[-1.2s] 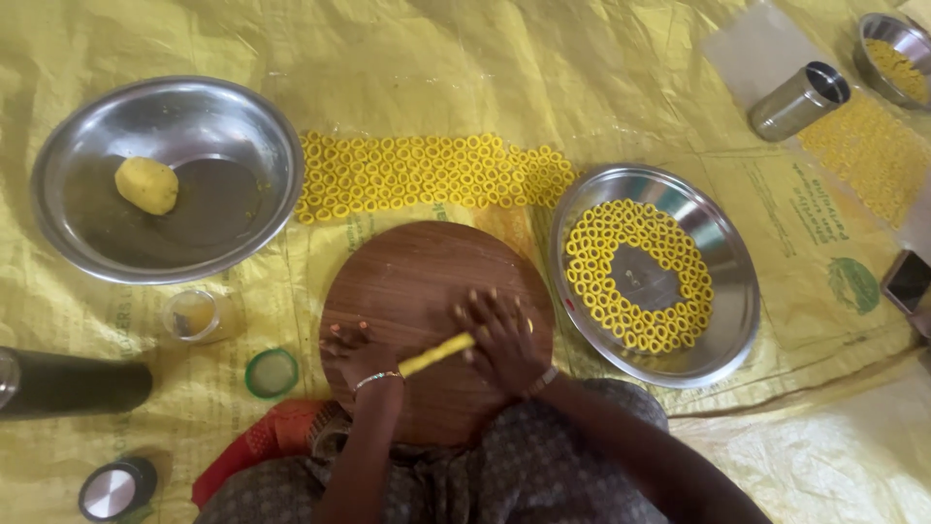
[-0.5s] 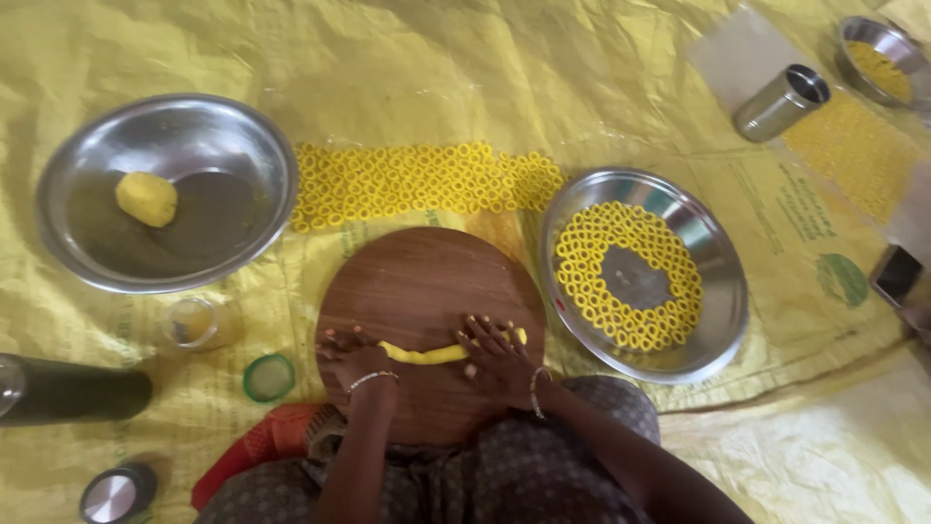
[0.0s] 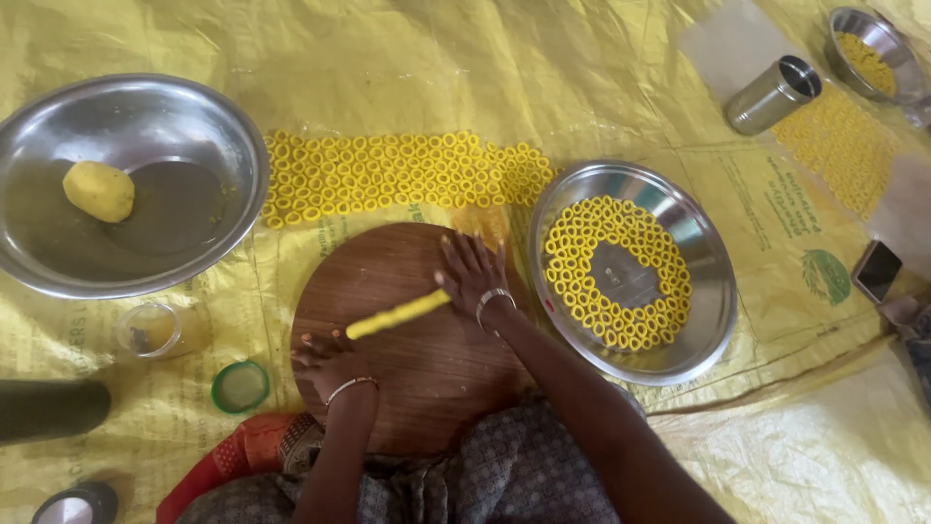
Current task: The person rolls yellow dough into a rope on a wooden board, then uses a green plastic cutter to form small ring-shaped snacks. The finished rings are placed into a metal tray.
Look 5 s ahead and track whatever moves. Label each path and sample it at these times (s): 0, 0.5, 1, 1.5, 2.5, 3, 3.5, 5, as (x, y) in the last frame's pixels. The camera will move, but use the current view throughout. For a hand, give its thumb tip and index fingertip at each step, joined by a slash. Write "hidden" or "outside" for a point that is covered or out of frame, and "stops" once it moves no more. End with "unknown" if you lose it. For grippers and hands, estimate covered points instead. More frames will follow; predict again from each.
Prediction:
yellow dough rope: (419, 306) (426, 325) (431, 319) (433, 314) (431, 342) (462, 322) (467, 328) (440, 309)
left hand: (363, 381)/(331, 325) (365, 378)/(332, 325) (371, 372)/(334, 323) (378, 359)/(341, 321) (377, 308)/(349, 302) (494, 326)/(502, 299) (477, 329)/(471, 286) (379, 408)/(350, 330)
right hand: (439, 275)/(446, 238) (457, 335)/(460, 288) (439, 339)/(431, 300) (428, 334)/(426, 293) (488, 340)/(490, 316) (497, 326)/(494, 310) (513, 314)/(517, 289) (443, 319)/(458, 276)

